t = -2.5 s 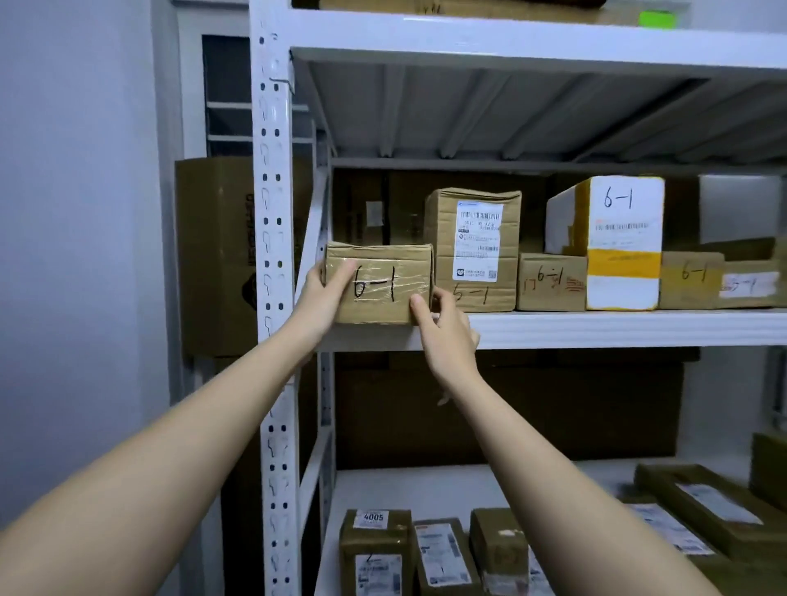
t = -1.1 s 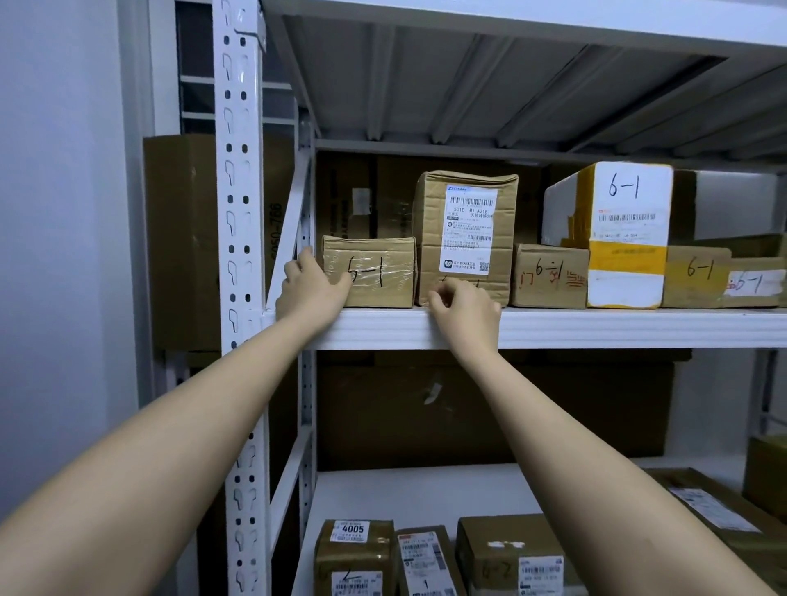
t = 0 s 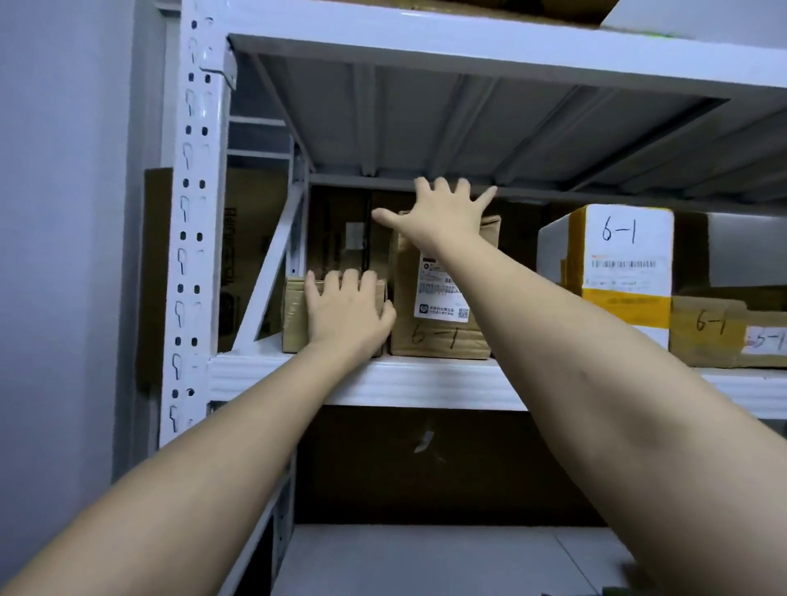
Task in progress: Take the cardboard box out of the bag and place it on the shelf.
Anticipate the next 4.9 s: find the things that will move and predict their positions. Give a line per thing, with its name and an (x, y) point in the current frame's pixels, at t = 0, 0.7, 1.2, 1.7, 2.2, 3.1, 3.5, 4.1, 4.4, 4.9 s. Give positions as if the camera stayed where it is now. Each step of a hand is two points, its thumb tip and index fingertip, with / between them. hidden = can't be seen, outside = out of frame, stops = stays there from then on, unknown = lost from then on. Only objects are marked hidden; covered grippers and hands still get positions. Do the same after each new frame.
left hand: (387, 296)/(371, 273) (370, 285)/(367, 276) (374, 279)/(372, 261) (516, 337)/(507, 293) (735, 365)/(706, 314) outside outside outside outside outside
right hand: (376, 208)/(419, 182) (397, 223)/(420, 209) (398, 217)/(424, 189) (529, 260)/(547, 231) (755, 337)/(758, 306) outside outside outside outside outside

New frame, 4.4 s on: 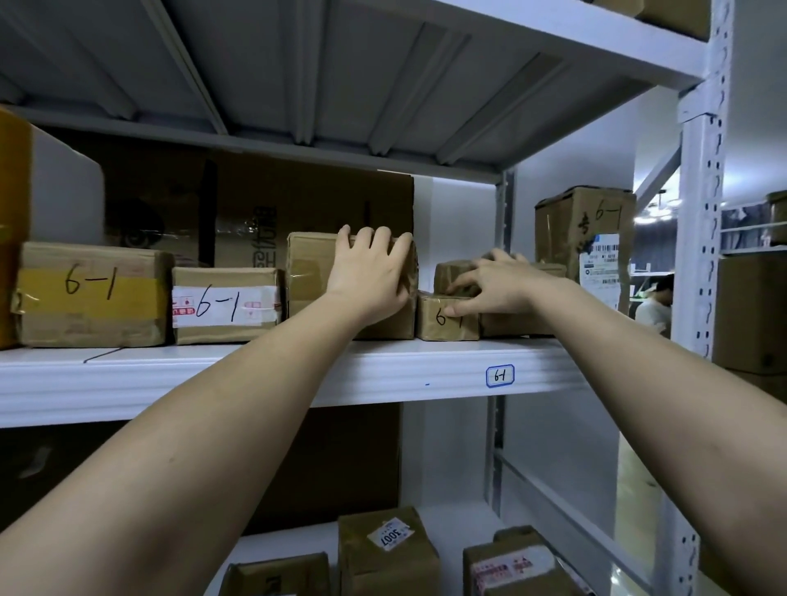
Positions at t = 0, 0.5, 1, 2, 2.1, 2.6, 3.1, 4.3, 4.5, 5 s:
left hand: (406, 278)/(405, 229) (404, 273)/(405, 227) (408, 271)/(410, 223) (156, 276)/(161, 235) (159, 275)/(164, 237) (166, 275)/(170, 237) outside outside outside outside
right hand: (443, 309)/(446, 288) (443, 306)/(448, 289) (446, 286)/(455, 266) (226, 287)/(246, 238) (228, 287)/(248, 240) (232, 288)/(265, 259) (93, 238)/(125, 196) outside/(52, 164) outside/(52, 163) outside/(59, 173)

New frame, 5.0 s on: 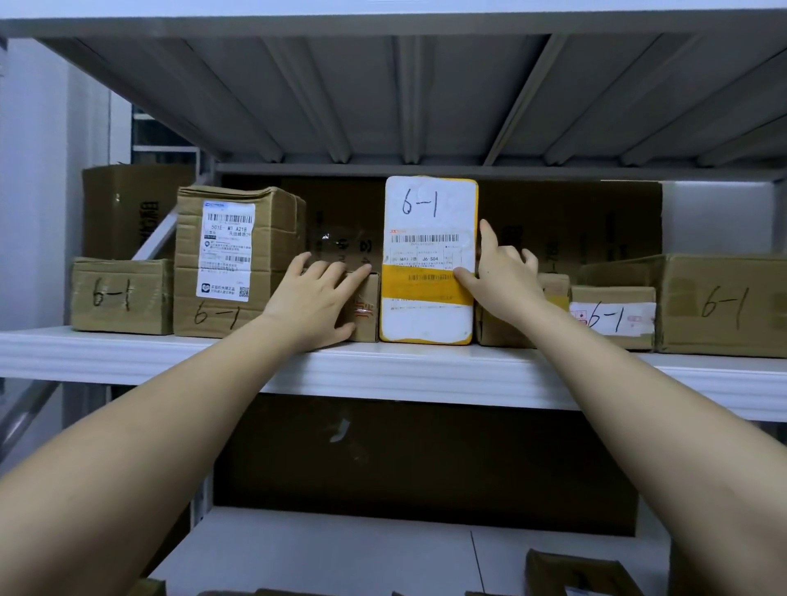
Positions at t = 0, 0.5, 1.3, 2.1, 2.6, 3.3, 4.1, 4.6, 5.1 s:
left hand: (359, 318)/(367, 257) (275, 272)/(272, 219) (163, 285)/(159, 247) (113, 342)/(106, 290) outside/(183, 585) outside/(183, 595) outside outside outside
right hand: (457, 263)/(487, 217) (360, 241)/(370, 191) (259, 274)/(304, 238) (198, 315)/(237, 274) outside outside outside outside outside

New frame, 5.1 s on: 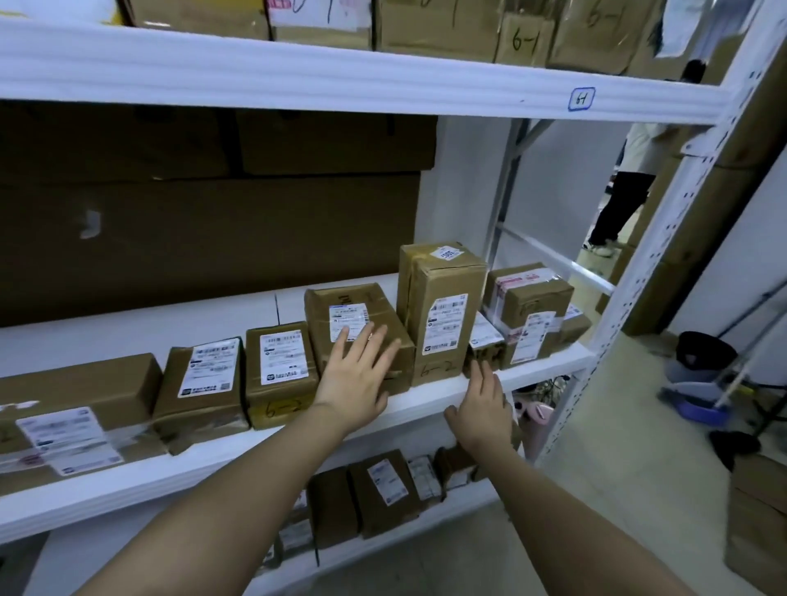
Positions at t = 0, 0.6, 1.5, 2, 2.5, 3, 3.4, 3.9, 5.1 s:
left hand: (393, 385)/(398, 331) (469, 317)/(466, 257) (462, 292)/(455, 258) (462, 294)/(457, 262) (467, 286)/(454, 248) (334, 358)/(311, 319) (289, 392)/(300, 346) (292, 387)/(296, 343) (116, 422)/(102, 363)
right hand: (447, 400)/(476, 358) (498, 367)/(530, 355) (488, 351)/(524, 350) (487, 349)/(527, 353) (494, 357)/(507, 355) (376, 373)/(361, 327) (371, 360)/(353, 323) (363, 363)/(353, 321) (201, 410)/(198, 369)

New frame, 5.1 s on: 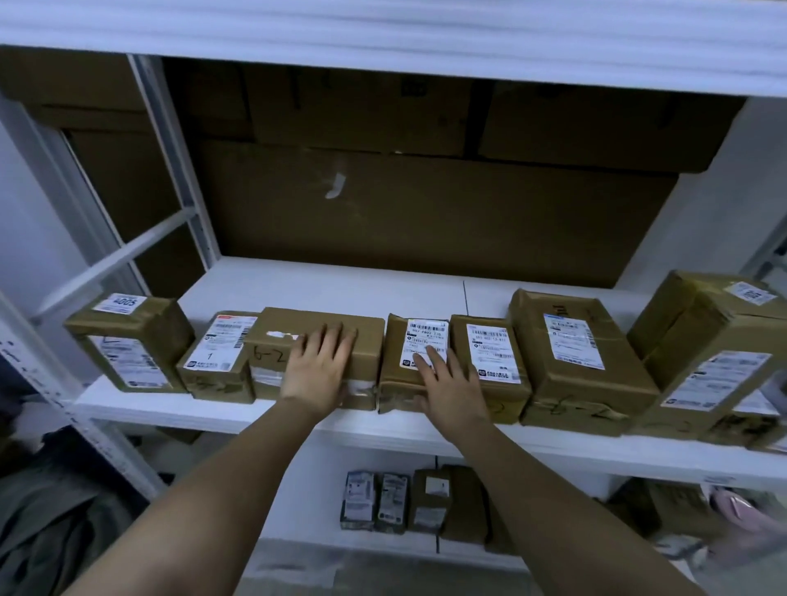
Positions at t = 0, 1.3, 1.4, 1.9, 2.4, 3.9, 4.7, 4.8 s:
left hand: (352, 376)/(352, 321) (455, 494)/(462, 458) (461, 508)/(464, 465) outside/(488, 534) (572, 595)/(558, 544) (529, 529)/(538, 505) (483, 539)/(483, 503) (472, 531)/(477, 500)
right hand: (415, 388)/(417, 347) (504, 498)/(492, 473) (513, 526)/(504, 492) outside outside/(628, 590) (568, 537)/(569, 516) (503, 537)/(501, 505) (500, 538)/(497, 505)

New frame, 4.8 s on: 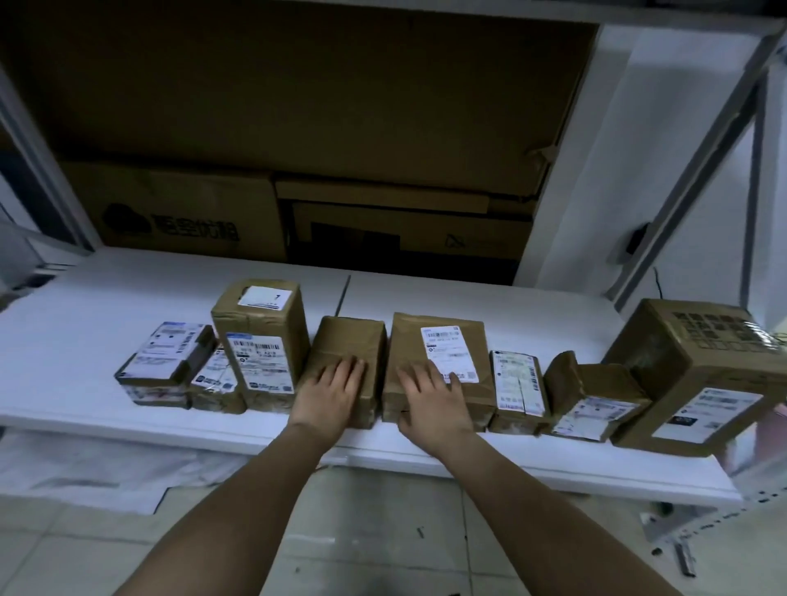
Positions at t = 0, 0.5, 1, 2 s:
left hand: (349, 398)/(361, 349) (354, 392)/(367, 346) (261, 400)/(216, 372) (292, 415)/(267, 412)
right hand: (397, 409)/(398, 359) (407, 416)/(404, 364) (353, 400)/(353, 348) (355, 408)/(349, 358)

